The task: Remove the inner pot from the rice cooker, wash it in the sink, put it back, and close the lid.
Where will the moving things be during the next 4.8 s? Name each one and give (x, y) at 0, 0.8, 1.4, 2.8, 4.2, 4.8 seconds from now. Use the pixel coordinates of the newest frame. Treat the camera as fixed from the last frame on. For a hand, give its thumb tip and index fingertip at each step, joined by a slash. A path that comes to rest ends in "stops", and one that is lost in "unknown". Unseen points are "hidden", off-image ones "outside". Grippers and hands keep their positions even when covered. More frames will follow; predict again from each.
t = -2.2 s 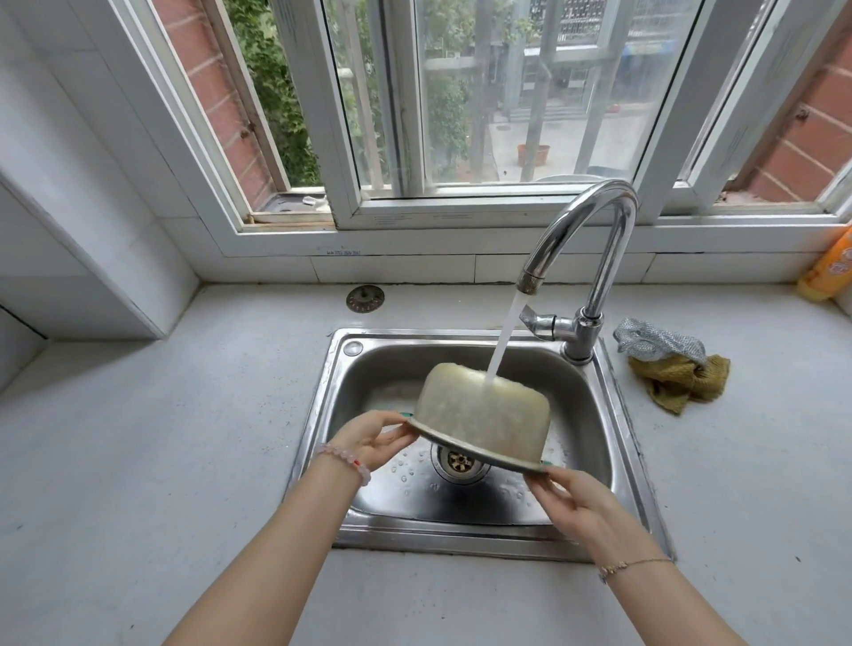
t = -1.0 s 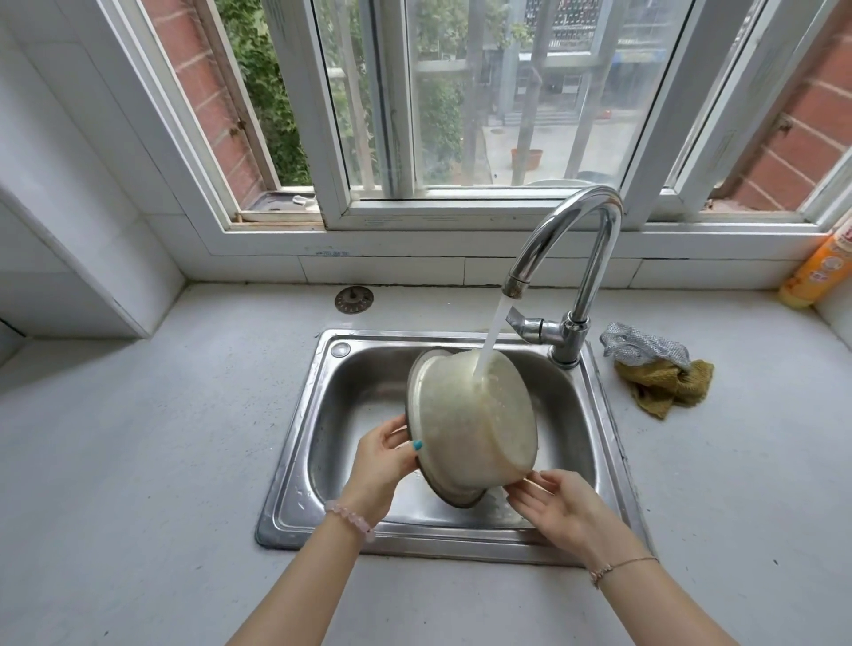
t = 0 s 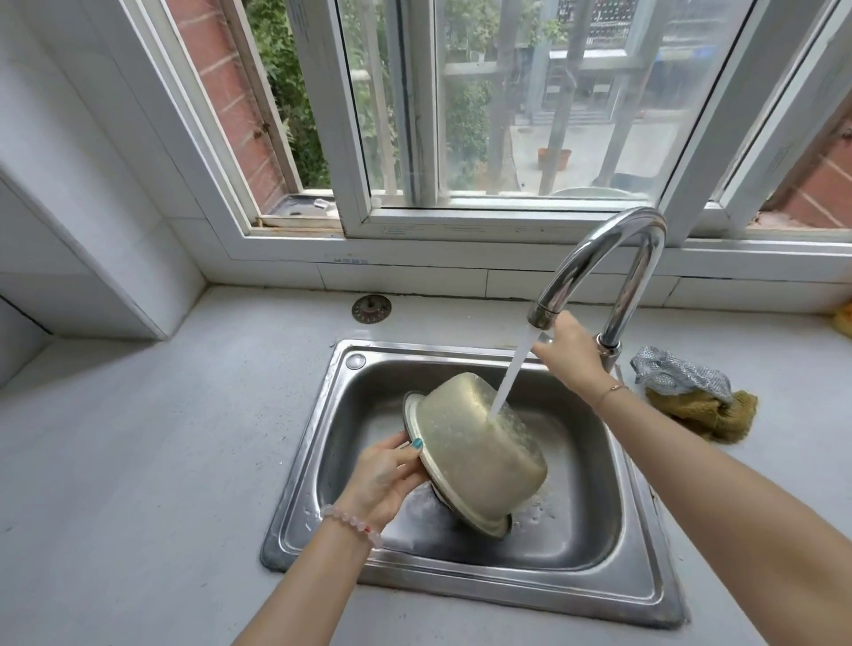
metal inner pot with dark lining: (475, 450) (492, 438) (487, 466) (474, 445) (520, 489) (600, 574)
left hand: (429, 451)/(440, 432) (470, 443)/(472, 416) (462, 445)/(461, 426) (451, 477)/(455, 446) (434, 478)/(443, 472) (491, 528)/(499, 527)
right hand: (530, 339)/(537, 315) (527, 390)/(532, 370) (530, 332)/(532, 325) (534, 480)/(538, 473) (613, 534)/(597, 509) outside/(711, 632)

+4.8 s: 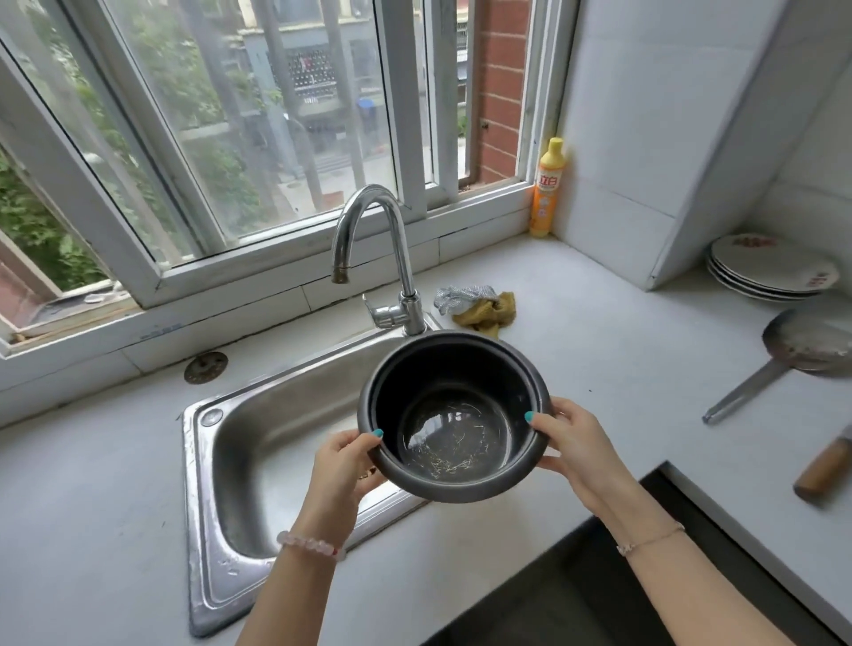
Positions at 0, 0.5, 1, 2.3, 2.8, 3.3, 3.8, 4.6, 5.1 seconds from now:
metal inner pot with dark lining: (455, 416) (591, 487) outside hidden hidden hidden hidden hidden hidden
left hand: (380, 437)/(386, 434) (506, 510)/(520, 510) outside unknown
right hand: (528, 415)/(519, 404) (739, 523)/(717, 511) outside unknown

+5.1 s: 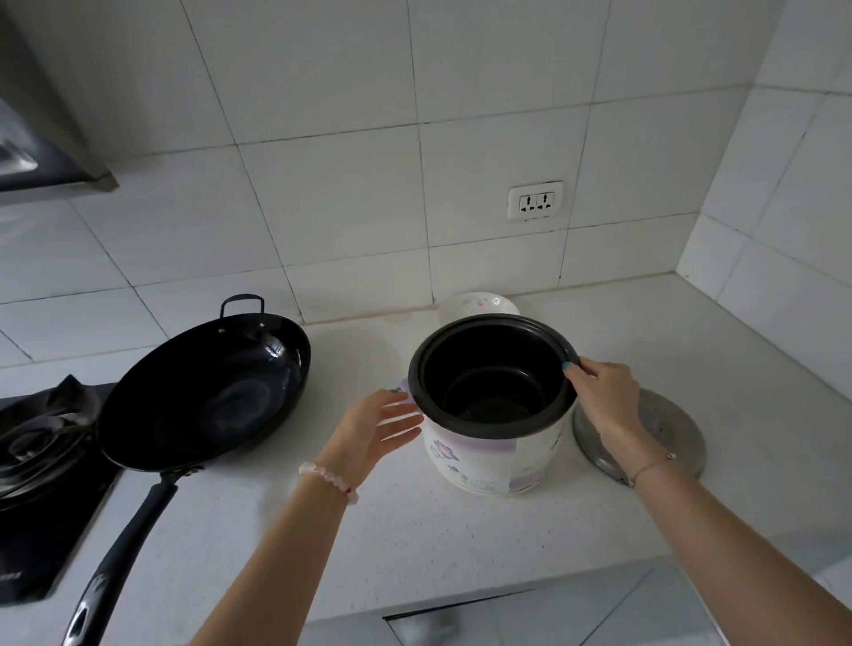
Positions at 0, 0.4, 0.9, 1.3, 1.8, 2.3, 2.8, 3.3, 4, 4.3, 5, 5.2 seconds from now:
steel lid with purple knob: (643, 436) (643, 436) (643, 436) (631, 435) (630, 436) (663, 386) (590, 306) (496, 356) (489, 365) stops
left hand: (400, 396)/(413, 397) (359, 398)/(384, 395) (373, 368)/(396, 368) (426, 365)/(427, 352) (481, 455)/(456, 425) (469, 477)/(455, 421) (459, 472)/(454, 418) (375, 468)/(356, 432) (377, 488)/(361, 460) (386, 478)/(369, 452) (408, 470)/(388, 435) (410, 466)/(390, 429)
right hand: (566, 364)/(578, 393) (566, 369)/(573, 356) (627, 403)/(620, 393) (644, 428)/(648, 419) (638, 438)/(642, 416) (669, 385)/(674, 377) (600, 287)/(593, 261) (502, 335)/(495, 326) (487, 343)/(471, 331) (490, 343)/(475, 335) (496, 354)/(480, 328) (499, 354)/(486, 320)

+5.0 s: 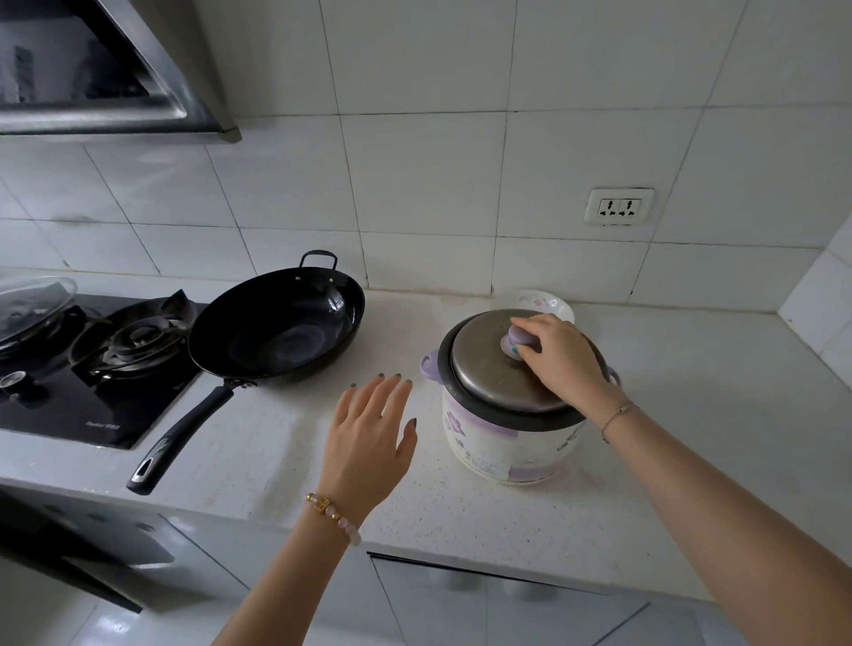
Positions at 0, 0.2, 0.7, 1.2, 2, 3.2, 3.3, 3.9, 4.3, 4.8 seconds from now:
metal inner pot with dark lining: (519, 378) (519, 378) (519, 378) (519, 378) (509, 386) outside outside outside outside outside
white and purple rice cooker body: (513, 437) (513, 437) (513, 437) (513, 437) (503, 455) outside outside outside outside outside
steel lid with purple knob: (516, 360) (518, 359) (522, 361) (522, 361) (509, 368) outside outside outside outside outside
left hand: (409, 423)/(401, 390) (412, 420)/(403, 385) (411, 399)/(404, 364) (411, 355)/(417, 352) (390, 358)/(405, 364) outside outside unknown
right hand: (522, 343)/(514, 317) (524, 344)/(520, 309) (599, 334)/(597, 306) (612, 362)/(601, 368) (599, 376)/(585, 374) (131, 535)/(113, 552) (58, 568)/(34, 590) outside outside outside

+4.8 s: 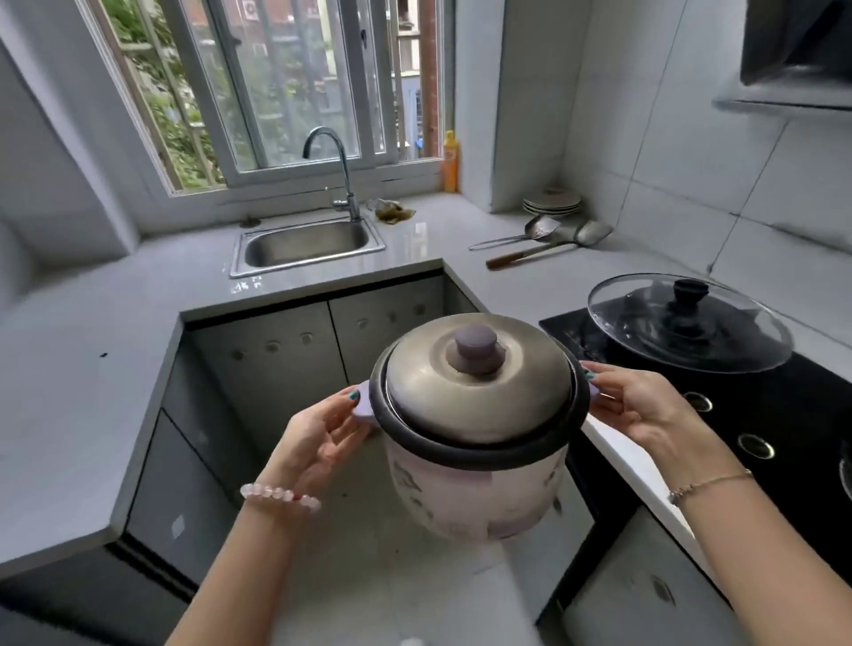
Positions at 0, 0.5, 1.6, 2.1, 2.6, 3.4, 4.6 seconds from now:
metal inner pot with dark lining: (479, 396) (482, 261) (573, 226) (585, 242) (582, 245) (583, 241) (586, 234)
white and purple rice cooker body: (477, 478) (459, 307) (539, 245) (548, 257) (545, 260) (547, 255) (551, 250)
steel lid with purple knob: (478, 376) (486, 245) (580, 218) (593, 235) (589, 239) (590, 234) (593, 228)
left hand: (357, 402)/(370, 390) (394, 236)/(402, 235) (523, 194)/(527, 196) (547, 207)/(552, 207) (548, 208)/(554, 212) (546, 208)/(548, 210) (548, 203)/(547, 204)
right hand: (586, 384)/(575, 368) (561, 266)/(554, 248) (620, 233)/(620, 228) (621, 246)/(625, 242) stops

